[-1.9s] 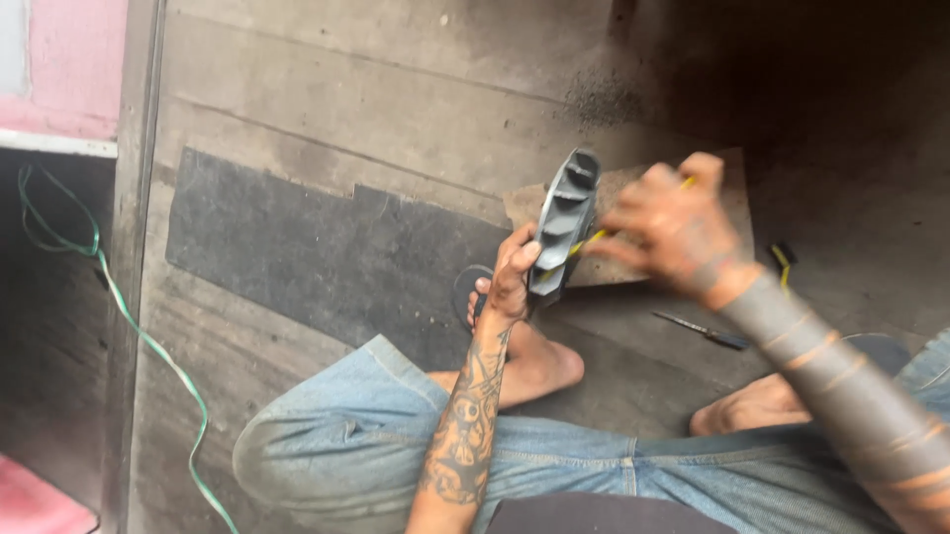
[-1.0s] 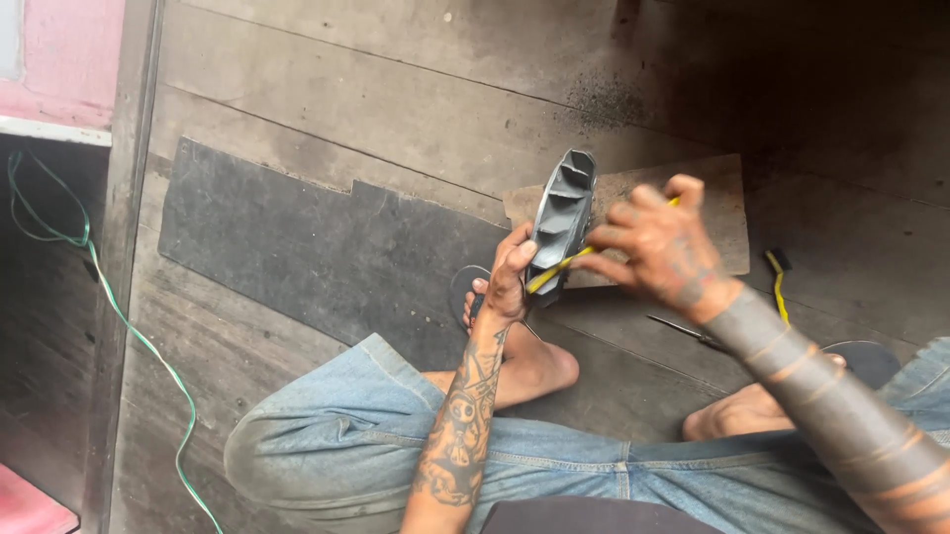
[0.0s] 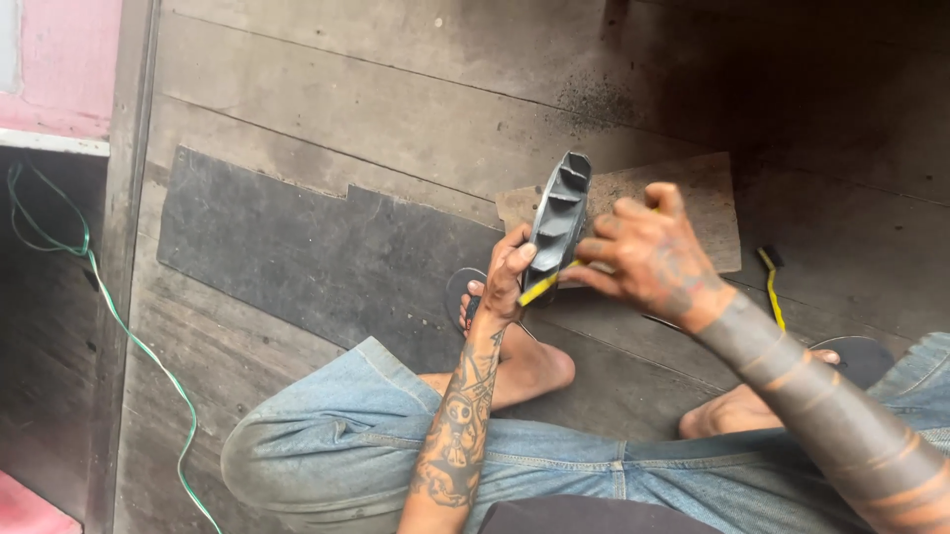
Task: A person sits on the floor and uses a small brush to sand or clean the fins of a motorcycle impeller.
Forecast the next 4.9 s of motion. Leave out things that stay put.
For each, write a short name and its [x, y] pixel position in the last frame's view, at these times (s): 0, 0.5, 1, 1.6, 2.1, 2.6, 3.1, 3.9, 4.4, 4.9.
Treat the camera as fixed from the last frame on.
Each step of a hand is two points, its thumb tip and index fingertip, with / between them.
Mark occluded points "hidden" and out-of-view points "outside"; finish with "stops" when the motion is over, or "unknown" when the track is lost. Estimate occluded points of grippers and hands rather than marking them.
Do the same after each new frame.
grey metal finned impeller: [557, 227] [538, 223] [528, 211] [547, 216] stops
small yellow wire brush: [570, 267] [681, 205] [602, 255] [597, 240] [573, 260] [567, 261] [577, 249] [571, 257] [569, 254] [581, 245]
left hand: [529, 244]/[541, 251] [505, 223]/[535, 213] [516, 211]/[521, 186] [544, 228]/[555, 224] [530, 219]/[549, 217] [531, 220]/[545, 222] [526, 216]/[541, 216] [532, 209]/[539, 191] [534, 213]/[545, 210] [535, 217]/[544, 219]
right hand: [561, 269]/[589, 259] [681, 204]/[715, 201] [606, 257]/[616, 250] [598, 241]/[606, 229] [578, 254]/[586, 250] [571, 253]/[582, 248] [589, 243]/[597, 242] [577, 243]/[589, 244] [577, 242]/[589, 245] [591, 234]/[604, 235]

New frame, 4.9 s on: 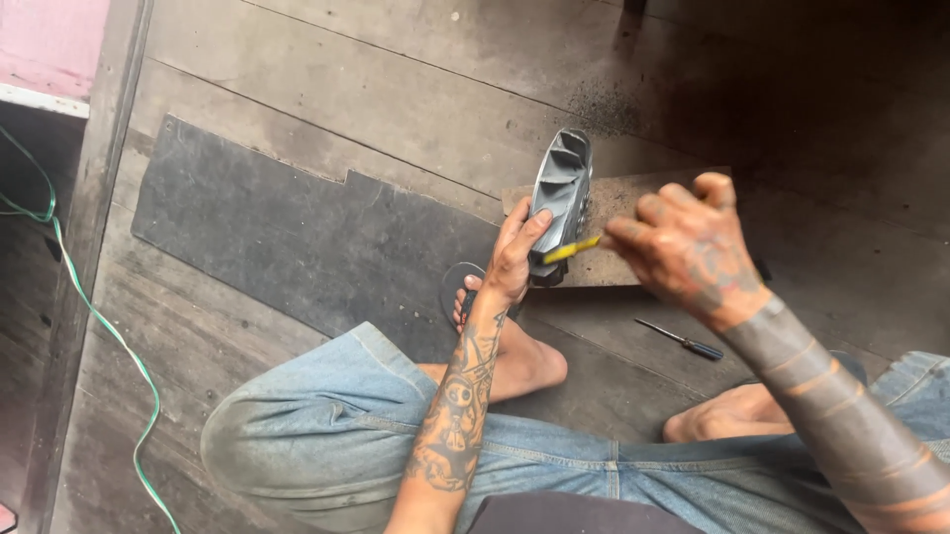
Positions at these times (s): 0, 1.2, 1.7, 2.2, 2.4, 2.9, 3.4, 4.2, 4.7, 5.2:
grey metal finned impeller: [561, 205] [560, 201] [554, 206] [548, 207] [542, 209] [542, 207] [536, 208] stops
small yellow wire brush: [597, 240] [581, 262] [580, 247] [590, 231] [645, 185] [575, 237] [556, 264] [569, 240] stops
left hand: [552, 208]/[557, 212] [553, 207]/[559, 212] [544, 208]/[554, 203] [520, 210]/[537, 183] [513, 214]/[533, 189] [510, 210]/[523, 190] [498, 209]/[509, 196] [497, 221]/[504, 208] [497, 221]/[503, 208] [505, 213]/[505, 202]
right hand: [609, 230]/[621, 233] [589, 250]/[599, 249] [585, 239]/[589, 236] [594, 229]/[599, 226] [656, 187]/[660, 180] [584, 253]/[578, 263] [563, 283]/[566, 294] [575, 256]/[576, 268] [573, 261]/[577, 273] [582, 250]/[582, 270]

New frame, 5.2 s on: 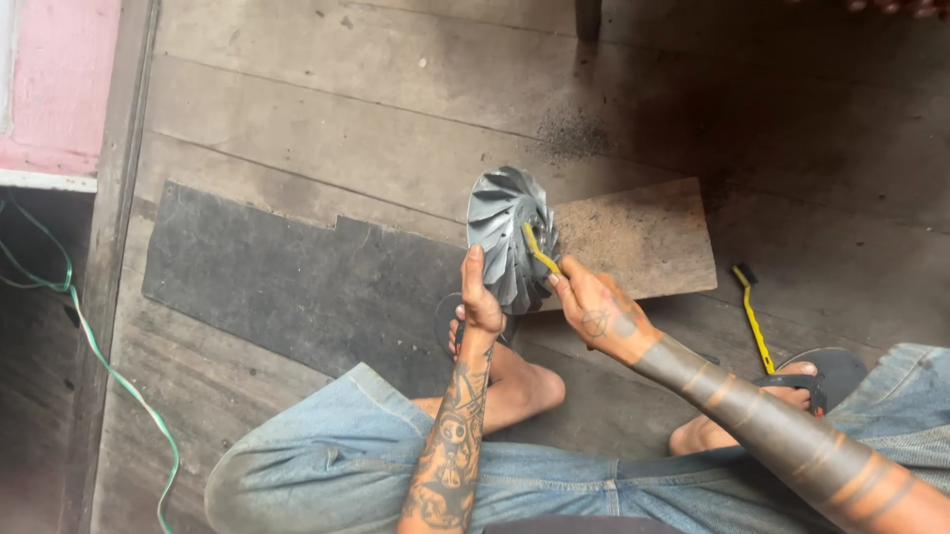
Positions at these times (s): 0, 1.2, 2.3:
small yellow wire brush: [548, 263] [551, 254] [580, 236]
right hand: [562, 274]/[566, 292] [553, 273]/[558, 287] [591, 251]/[590, 264]

